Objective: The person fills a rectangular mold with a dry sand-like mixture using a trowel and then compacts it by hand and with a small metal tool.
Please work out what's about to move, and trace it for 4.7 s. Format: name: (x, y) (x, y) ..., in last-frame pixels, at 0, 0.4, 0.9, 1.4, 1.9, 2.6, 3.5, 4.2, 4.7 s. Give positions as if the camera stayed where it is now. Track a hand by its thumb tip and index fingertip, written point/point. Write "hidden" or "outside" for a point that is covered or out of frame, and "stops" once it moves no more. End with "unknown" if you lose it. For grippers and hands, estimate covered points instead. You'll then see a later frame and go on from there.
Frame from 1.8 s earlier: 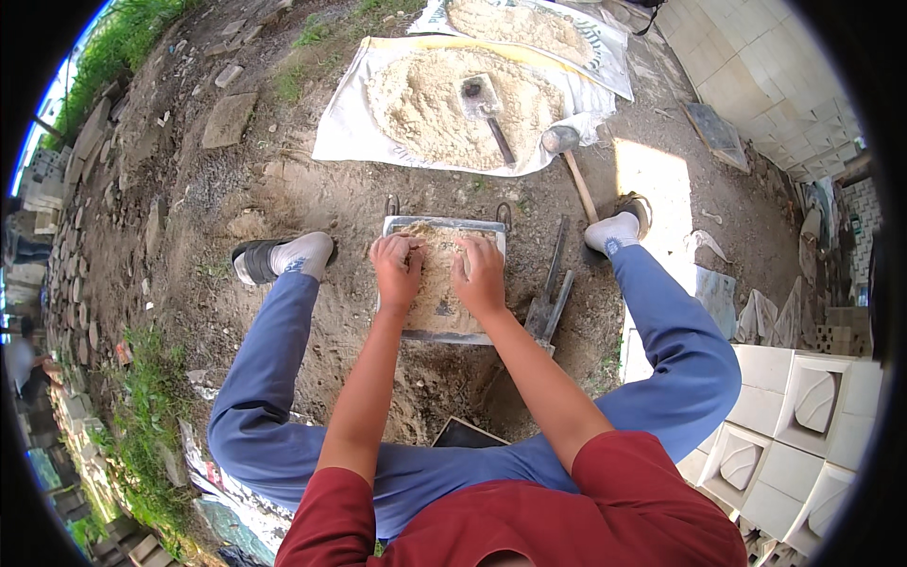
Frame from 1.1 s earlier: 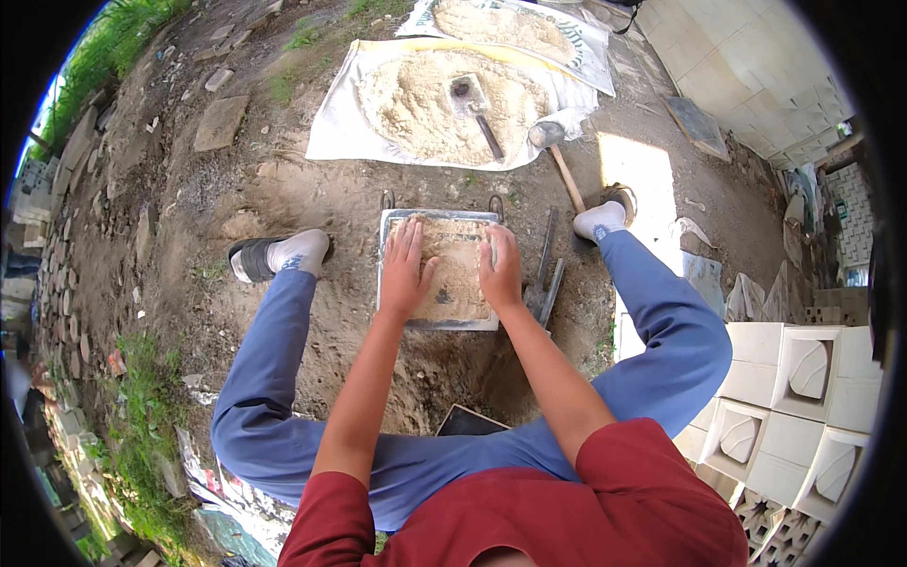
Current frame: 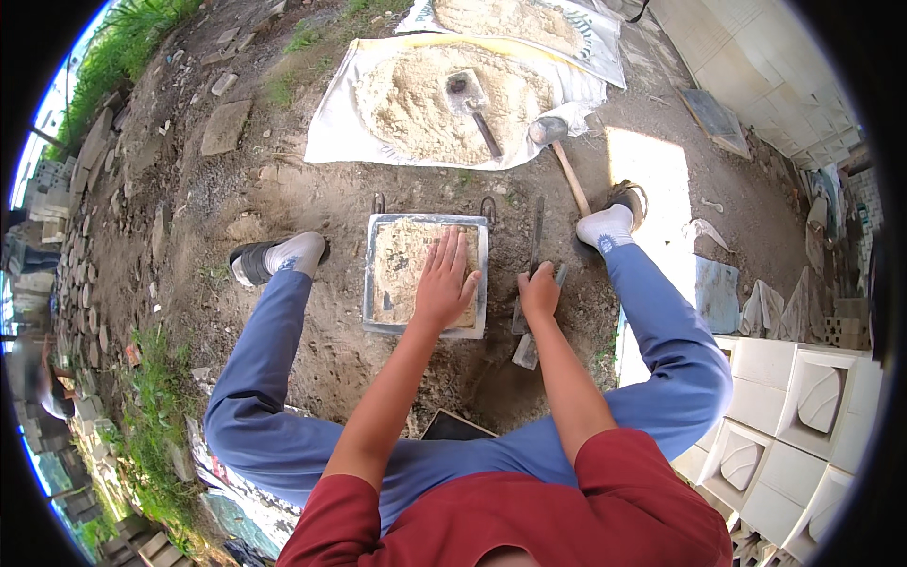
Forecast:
long metal tamping bar with a flat head: (534, 266) (533, 266) (526, 212) (402, 183) (379, 187) (396, 190) (385, 204) (388, 232) (390, 256)
left hand: (475, 270)/(457, 233) (425, 262)/(409, 227) (407, 251)/(387, 219) (386, 251)/(367, 226) (369, 261)/(365, 242) (371, 256)/(375, 240) (367, 256)/(381, 241) (363, 260)/(385, 241) (354, 271)/(384, 243)
right hand: (526, 272)/(539, 273) (524, 254)/(526, 265) (541, 198)/(516, 222) (414, 171)/(406, 190) (383, 184)/(382, 200) (374, 175)/(391, 208) (373, 188)/(384, 218) (370, 217)/(380, 245) (373, 236)/(382, 265)

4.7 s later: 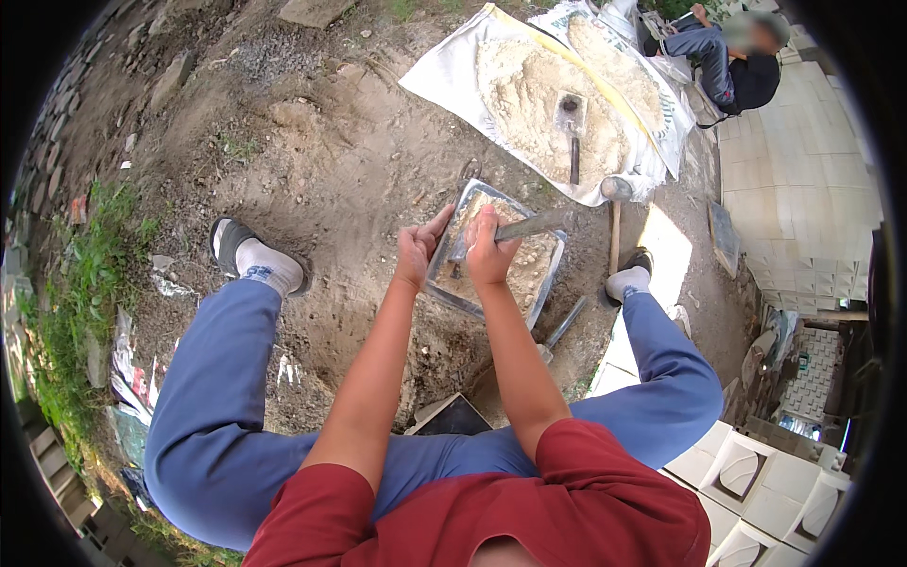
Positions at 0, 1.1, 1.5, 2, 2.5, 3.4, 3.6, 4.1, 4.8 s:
long metal tamping bar with a flat head: (505, 232) (498, 264) (476, 262) (496, 268) (494, 248) (504, 222) (530, 218) (533, 193) (528, 186)
left hand: (421, 222)/(455, 208) (404, 224)/(429, 212) (397, 225)/(426, 213) (403, 225)/(426, 212) (403, 228)/(424, 216) (418, 230)/(442, 224) (422, 234)/(445, 225) (435, 226)/(437, 229) (434, 224)/(431, 240)
right hand: (489, 204)/(483, 236) (478, 233)/(468, 262) (459, 236)/(453, 264) (473, 236)/(464, 266) (484, 222)/(475, 253) (488, 193)/(483, 222) (506, 186)/(498, 215) (519, 166)/(515, 196) (510, 157)/(506, 186)

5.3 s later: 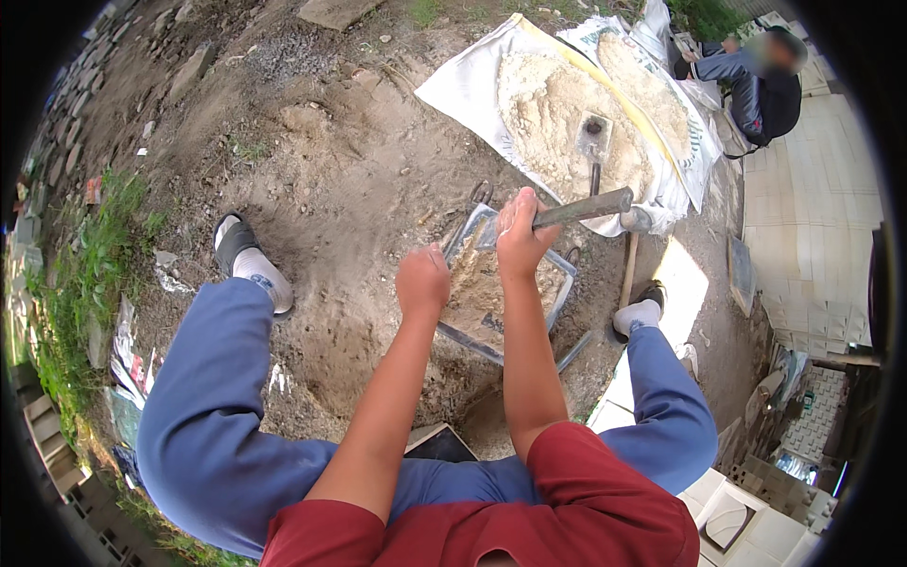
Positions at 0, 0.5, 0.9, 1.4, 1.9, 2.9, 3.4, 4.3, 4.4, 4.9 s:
long metal tamping bar with a flat head: (540, 218) (521, 202) (537, 228) (518, 223) (507, 251) (493, 274) (505, 275) (619, 319) (619, 318) (638, 327)
left hand: (435, 245)/(434, 260) (437, 246)/(434, 260) (438, 248)/(434, 262) (435, 244)/(432, 260) (410, 247)/(430, 244) (396, 255)/(426, 250) (398, 255)/(431, 249) (481, 268)/(471, 222) (485, 270)/(476, 224) (507, 257)/(504, 212)
right hand: (519, 186)/(511, 218) (505, 183)/(504, 214) (513, 197)/(507, 229) (502, 203)/(497, 235) (493, 225)/(486, 260) (480, 248)/(472, 281) (487, 245)/(479, 277) (621, 286)/(604, 312) (622, 286)/(607, 312) (644, 297)/(630, 314)

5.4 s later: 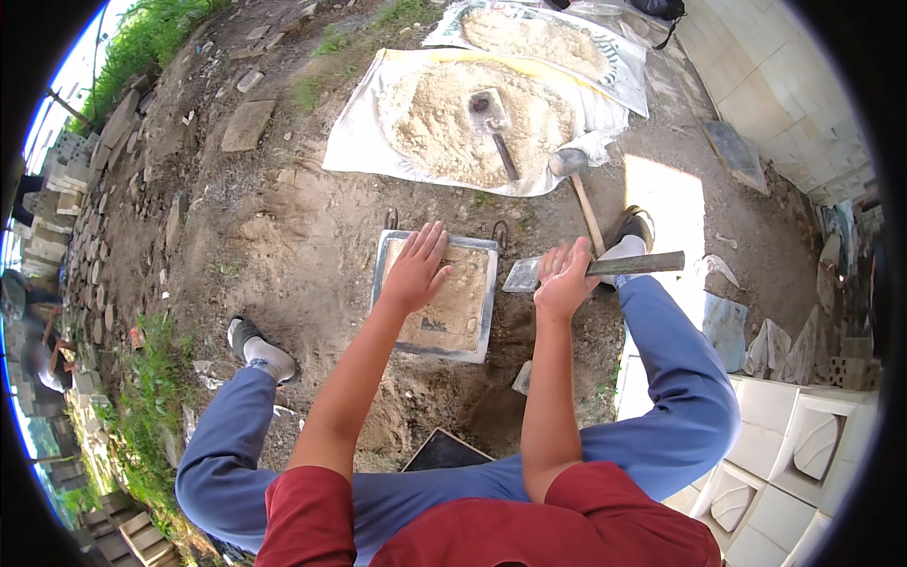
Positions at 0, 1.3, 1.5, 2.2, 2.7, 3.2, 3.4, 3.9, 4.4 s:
long metal tamping bar with a flat head: (588, 268) (542, 252) (530, 243) (453, 260) (427, 294) (439, 232) (431, 213) (423, 202) (422, 213)
left hand: (449, 266)/(443, 231) (409, 304)/(381, 275) (406, 304)/(384, 276) (404, 315)/(381, 290) (403, 303)/(368, 291) (398, 290)/(371, 281) (382, 278)/(373, 282) (389, 286)/(397, 311) (392, 286)/(398, 314)
right hand: (580, 237)/(579, 262) (525, 233)/(526, 256) (519, 215)/(518, 248) (434, 222)/(447, 264) (396, 248)/(427, 308) (417, 198)/(436, 242) (412, 183)/(426, 223) (386, 199)/(415, 221) (393, 208)/(418, 228)

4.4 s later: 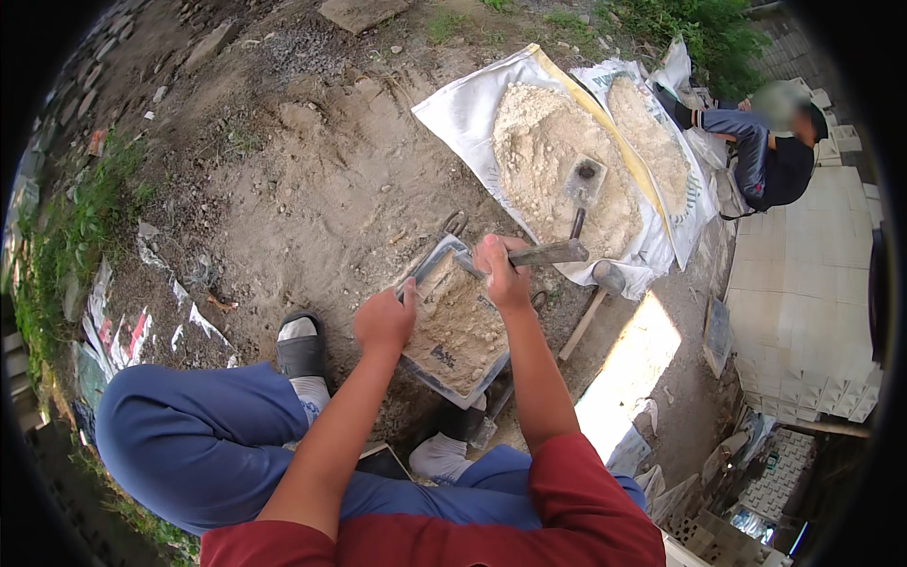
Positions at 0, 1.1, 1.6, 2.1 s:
long metal tamping bar with a flat head: (514, 259) (513, 252) (514, 271) (515, 281)
right hand: (491, 234)/(498, 267) (483, 227)/(490, 262) (499, 245)/(498, 276) (498, 254)/(496, 284)

